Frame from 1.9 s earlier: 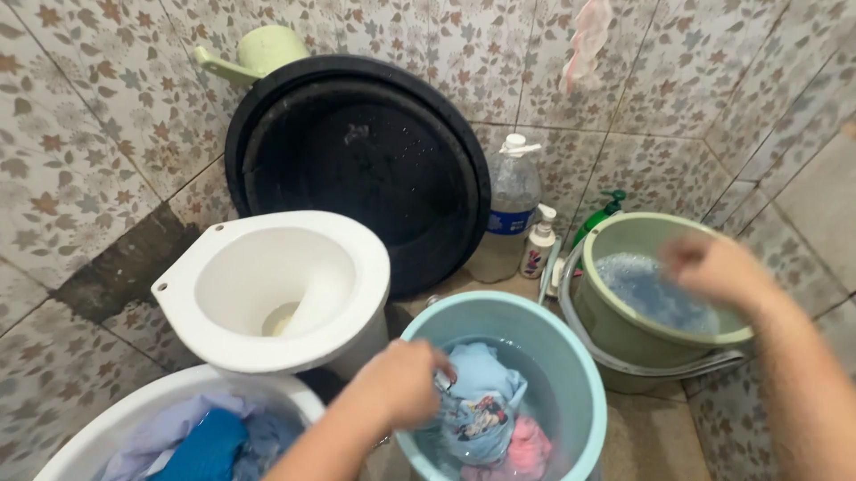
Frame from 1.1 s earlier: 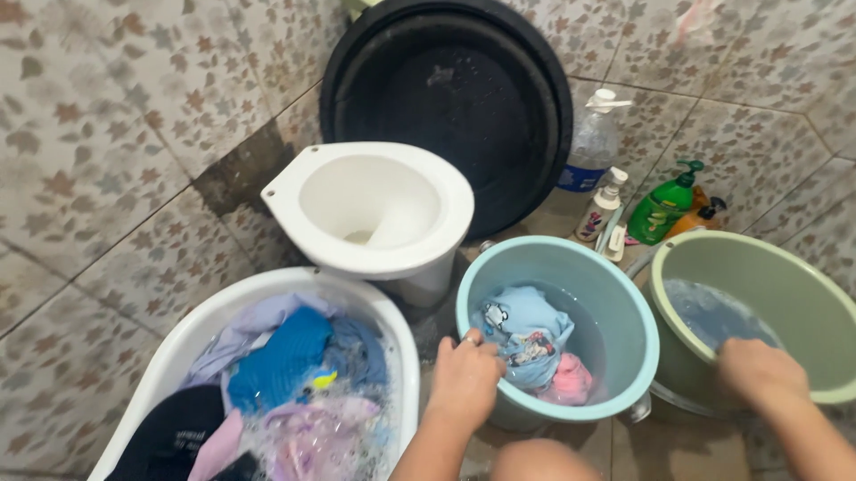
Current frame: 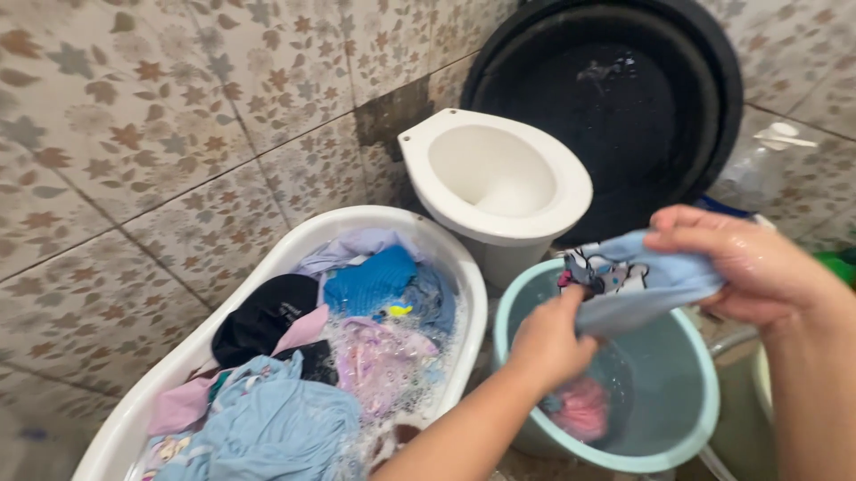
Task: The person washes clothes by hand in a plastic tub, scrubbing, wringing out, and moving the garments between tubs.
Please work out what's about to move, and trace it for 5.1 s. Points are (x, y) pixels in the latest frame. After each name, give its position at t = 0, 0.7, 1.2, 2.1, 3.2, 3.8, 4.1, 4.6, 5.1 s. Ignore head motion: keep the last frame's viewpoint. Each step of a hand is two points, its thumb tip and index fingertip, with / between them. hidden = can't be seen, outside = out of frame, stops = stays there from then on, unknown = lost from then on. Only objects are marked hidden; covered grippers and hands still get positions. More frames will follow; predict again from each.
light blue garment with cartoon mouse print: (631, 283) (548, 343) (667, 317) (658, 316) (621, 312) (626, 324) (840, 392) (851, 416) outside
small blue patterned garment: hidden hidden hidden hidden (639, 344) (639, 344) (639, 344) (551, 362) (726, 298)
left hand: (595, 346)/(584, 301) (545, 280)/(571, 296) (544, 297)/(538, 313) (594, 375)/(563, 343) (649, 297)/(638, 272) (608, 276)/(636, 297) (577, 278)/(592, 290) (553, 303)/(543, 297) (619, 285)/(601, 263)
right hand: (659, 240)/(659, 234) (580, 375)/(550, 348) (783, 283)/(731, 251) (782, 292)/(759, 290) (653, 273)/(627, 276) (636, 312)/(659, 319) (805, 371)/(835, 384) (536, 389)/(530, 367) (703, 241)/(675, 250)

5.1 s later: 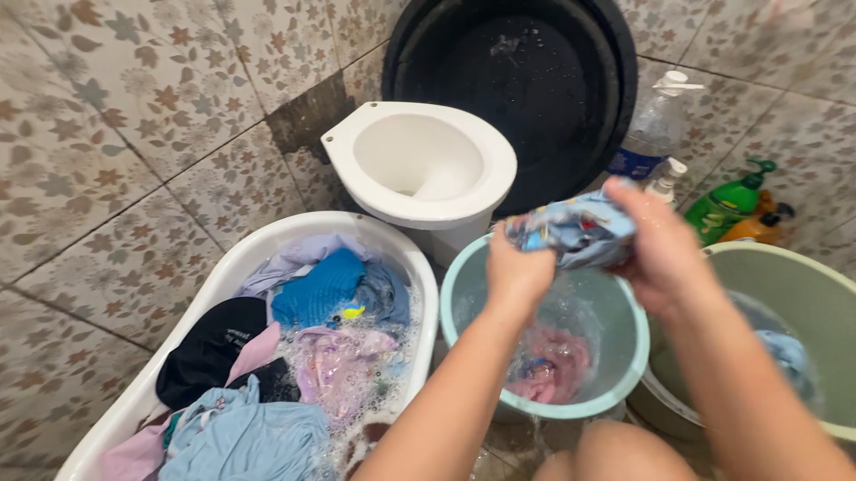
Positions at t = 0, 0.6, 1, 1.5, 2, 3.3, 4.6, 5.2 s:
small blue patterned garment: (572, 230) (550, 242) (678, 263) (734, 333) (734, 333) (734, 333) hidden hidden
small pink garment: (551, 365) (551, 365) (551, 365) (551, 365) (566, 268) (635, 269) hidden hidden
left hand: (553, 240)/(536, 222) (544, 230)/(545, 247) (562, 223)/(570, 240) (524, 264)/(530, 262) (560, 343)/(530, 286) (588, 257)/(596, 270) (404, 416)/(406, 413) (214, 430)/(218, 398)
right hand: (615, 180)/(596, 195) (554, 240)/(557, 246) (701, 222)/(721, 237) (565, 309)/(568, 304) (605, 244)/(592, 234) (635, 248)/(652, 259) unknown

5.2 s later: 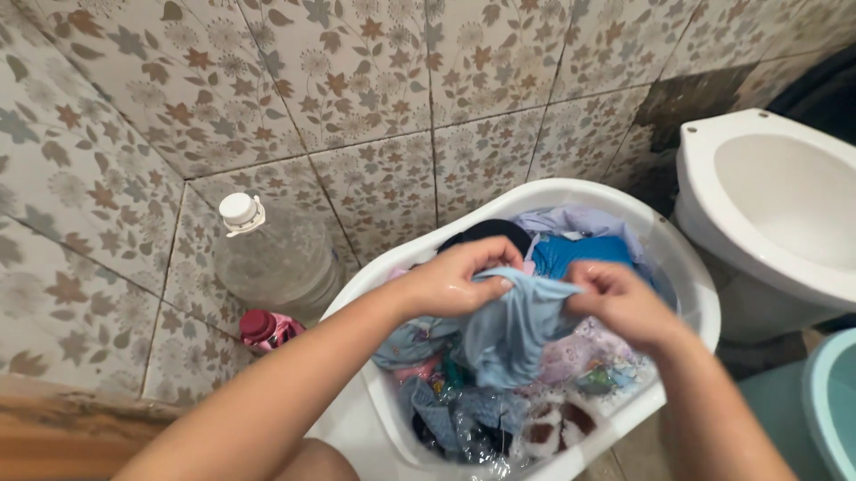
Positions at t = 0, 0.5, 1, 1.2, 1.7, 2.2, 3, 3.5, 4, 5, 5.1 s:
plain light blue shorts: (511, 325) (569, 310) (622, 325) (611, 302) (505, 301) (504, 301) (556, 288) (498, 296) (515, 288) (499, 318) (507, 313)
left hand: (512, 298)/(519, 277) (476, 288)/(483, 264) (555, 367)/(540, 338) (542, 285)/(530, 292) (473, 276)/(457, 241) (460, 270)/(462, 272) (498, 255)/(514, 274) (439, 292)/(437, 276) (468, 265)/(462, 258) (501, 258)/(501, 237) (496, 262)/(502, 235)
right hand: (570, 307)/(588, 304) (661, 276)/(666, 262) (661, 231)/(645, 229) (694, 224)/(687, 209) (599, 270)/(617, 248) (521, 307)/(523, 310) (645, 229)/(674, 149) (551, 305)/(554, 287) (451, 357)/(462, 316) (509, 326)/(499, 286) (519, 309)/(511, 282)

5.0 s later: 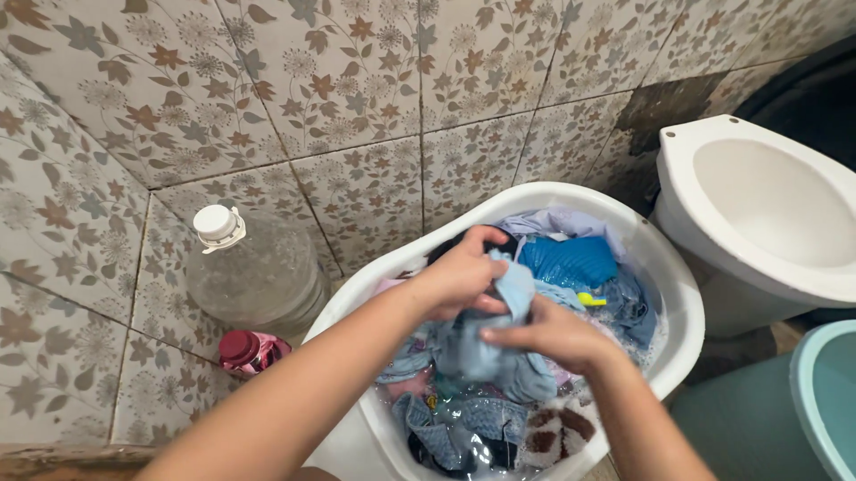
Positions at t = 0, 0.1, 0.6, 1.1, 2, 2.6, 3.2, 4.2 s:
plain light blue shorts: (498, 327) (505, 322) (604, 313) (548, 356) (519, 290) (561, 369) (543, 357) (520, 317)
left hand: (500, 268)/(498, 246) (495, 272)/(499, 243) (500, 283)/(508, 295) (511, 321)/(526, 307) (482, 253)/(526, 251) (453, 241)/(460, 241) (519, 313)/(532, 315) (475, 344)/(474, 346)
right hand: (512, 338)/(498, 296) (520, 319)/(508, 291) (692, 239)/(665, 239) (508, 331)/(530, 301) (545, 306)/(527, 301) (595, 371)/(579, 364) (579, 317)/(572, 322) (610, 375)/(582, 295)

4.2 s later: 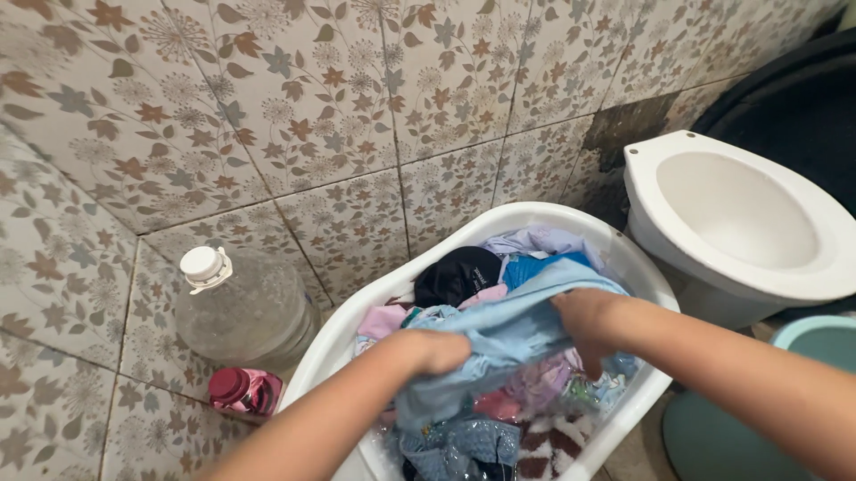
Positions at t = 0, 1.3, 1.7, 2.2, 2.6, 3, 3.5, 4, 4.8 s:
plain light blue shorts: (502, 337) (532, 353) (497, 355) (499, 356) (506, 316) (540, 299) (494, 328) (496, 321) (583, 278)
left hand: (460, 367)/(460, 369) (465, 319)/(442, 319) (494, 392)/(500, 337) (484, 369)/(500, 331) (485, 350)/(476, 302) (481, 275)/(483, 271) (497, 365)/(498, 315) (501, 349)/(497, 307) (581, 293)/(549, 221)
right hand: (590, 387)/(559, 310) (601, 296)/(611, 301) (513, 402)/(509, 376) (514, 395)/(513, 377) (529, 296)/(526, 295) (587, 256)/(593, 243) (519, 365)/(510, 337) (506, 352)/(517, 344) (584, 261)/(537, 256)

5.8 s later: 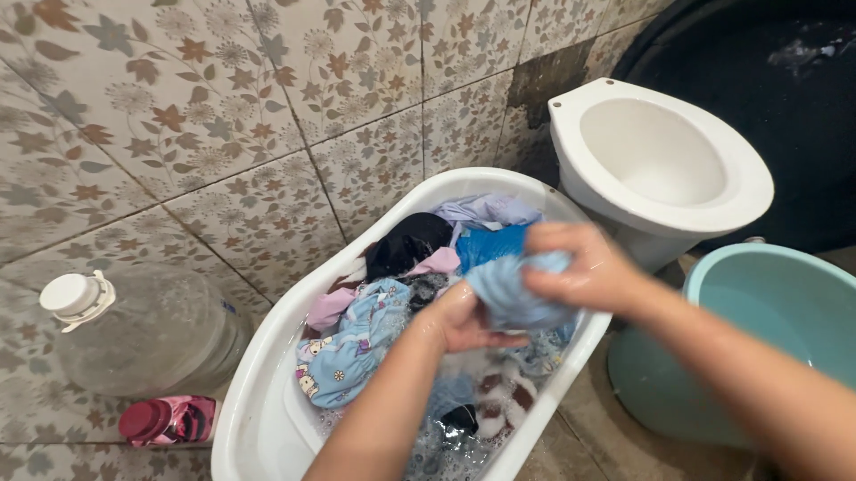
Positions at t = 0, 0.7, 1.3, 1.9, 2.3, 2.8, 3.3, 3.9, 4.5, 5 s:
plain light blue shorts: (519, 291) (735, 350) stops
blue garment with multicolored print: (542, 354) (530, 346) (445, 292) (455, 335) (465, 314) (473, 259) (474, 278) (729, 362) stops
light blue Hello Kitty garment: (350, 343) (350, 343) (350, 343) (350, 343) (350, 343) (350, 343) (350, 343) (373, 324) (414, 318) (474, 274)
left hand: (503, 279)/(524, 293) (524, 333)/(513, 332) (383, 210)/(374, 205) (434, 320)/(414, 287) (474, 352)/(437, 289) (516, 270)/(467, 225) (468, 268)/(485, 286) (358, 319)/(353, 312) (433, 272)/(439, 255) (430, 299)/(448, 315)
right hand: (534, 274)/(545, 266) (673, 295)/(665, 288) (522, 321)/(511, 303) (488, 341)/(479, 331) (477, 273)/(468, 268) (515, 233)/(491, 236) (470, 267)/(480, 281) (715, 280)/(723, 284) (434, 301)/(438, 270) (514, 236)/(472, 229)

